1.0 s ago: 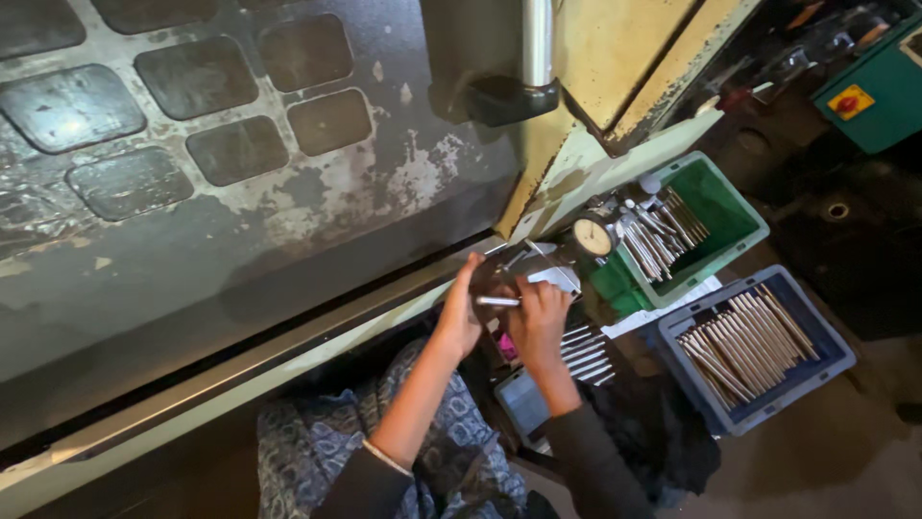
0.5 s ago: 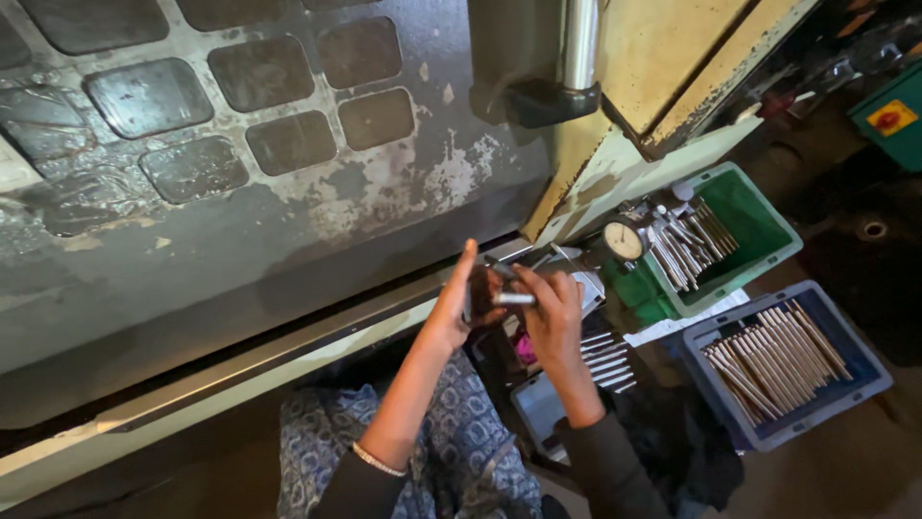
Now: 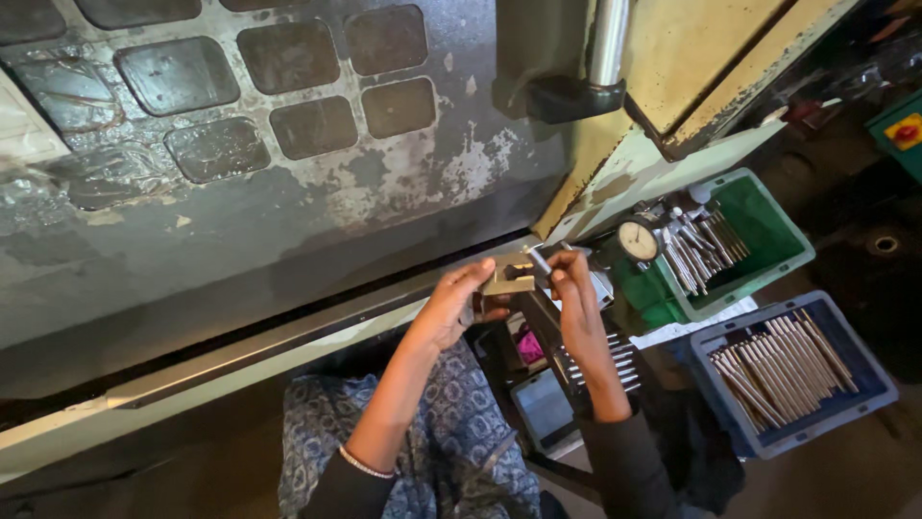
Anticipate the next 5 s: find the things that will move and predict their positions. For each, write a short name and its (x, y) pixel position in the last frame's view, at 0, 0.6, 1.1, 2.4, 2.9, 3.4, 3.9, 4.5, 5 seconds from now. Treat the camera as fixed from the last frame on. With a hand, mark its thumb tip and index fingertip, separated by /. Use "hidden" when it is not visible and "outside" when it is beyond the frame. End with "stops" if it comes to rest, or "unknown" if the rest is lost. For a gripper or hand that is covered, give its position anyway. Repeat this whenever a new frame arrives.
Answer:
short shiny steel rod: (542, 264) (518, 277) (537, 293) (585, 293) (565, 257) (504, 267) (505, 273) (545, 257) (490, 300)
brass-colored gauge plate with a hole: (509, 275) (506, 288) (523, 296) (527, 289) (536, 290) hidden hidden hidden hidden
dark metal snap gauge: hidden hidden hidden (464, 265) (503, 271) (501, 277) (501, 280) (510, 285) (470, 282)
left hand: (487, 264)/(504, 269) (490, 268)/(507, 278) (507, 274)/(525, 285) (437, 238)/(458, 255) (490, 259)/(507, 277) (486, 257)/(482, 304) (489, 261)/(490, 298) (496, 264)/(513, 282) (454, 235)/(475, 255)
right hand: (559, 275)/(551, 266) (543, 288)/(538, 288) (533, 314)/(530, 288) (551, 285)/(540, 283) (551, 272)/(538, 272) (525, 290)/(532, 272) (518, 294)/(513, 285) (526, 268)/(524, 276) (482, 308)/(492, 288)

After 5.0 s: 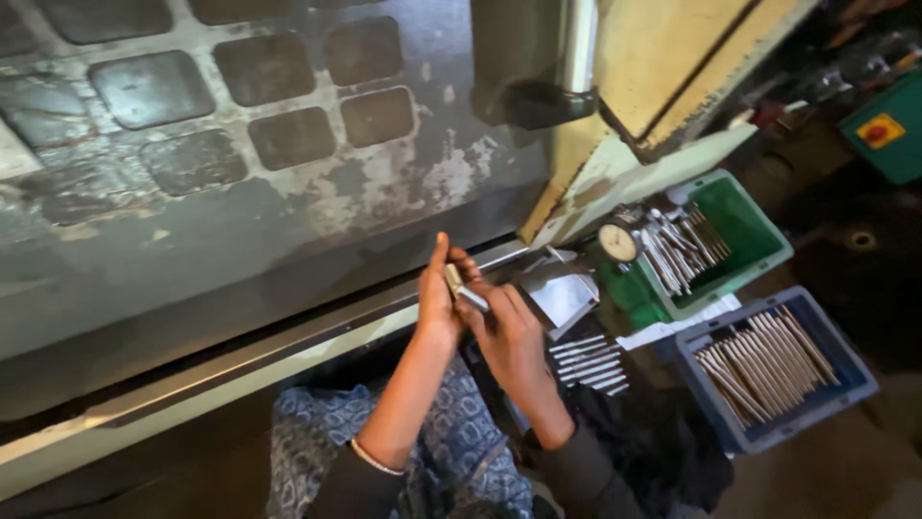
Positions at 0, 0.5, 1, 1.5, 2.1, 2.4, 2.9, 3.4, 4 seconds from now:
short shiny steel rod: (474, 298) (495, 276) (579, 263) (654, 264) (648, 246) hidden hidden hidden hidden
dark metal snap gauge: (455, 281) (476, 274) hidden hidden hidden hidden hidden hidden hidden
left hand: (438, 234)/(460, 254) (458, 248)/(472, 251) (461, 257)/(466, 252) (465, 259)/(469, 255) (474, 262)/(478, 259) (500, 277)/(506, 273) (548, 359)/(547, 345) (558, 364)/(549, 345) (533, 350)/(540, 357)
right hand: (466, 307)/(476, 287) (496, 294)/(504, 280) (581, 273)/(589, 261) (645, 275)/(652, 268) (641, 243)/(645, 229) (640, 247)/(641, 236) (594, 328)/(605, 328) (586, 323)/(600, 325) (601, 346)/(597, 346)

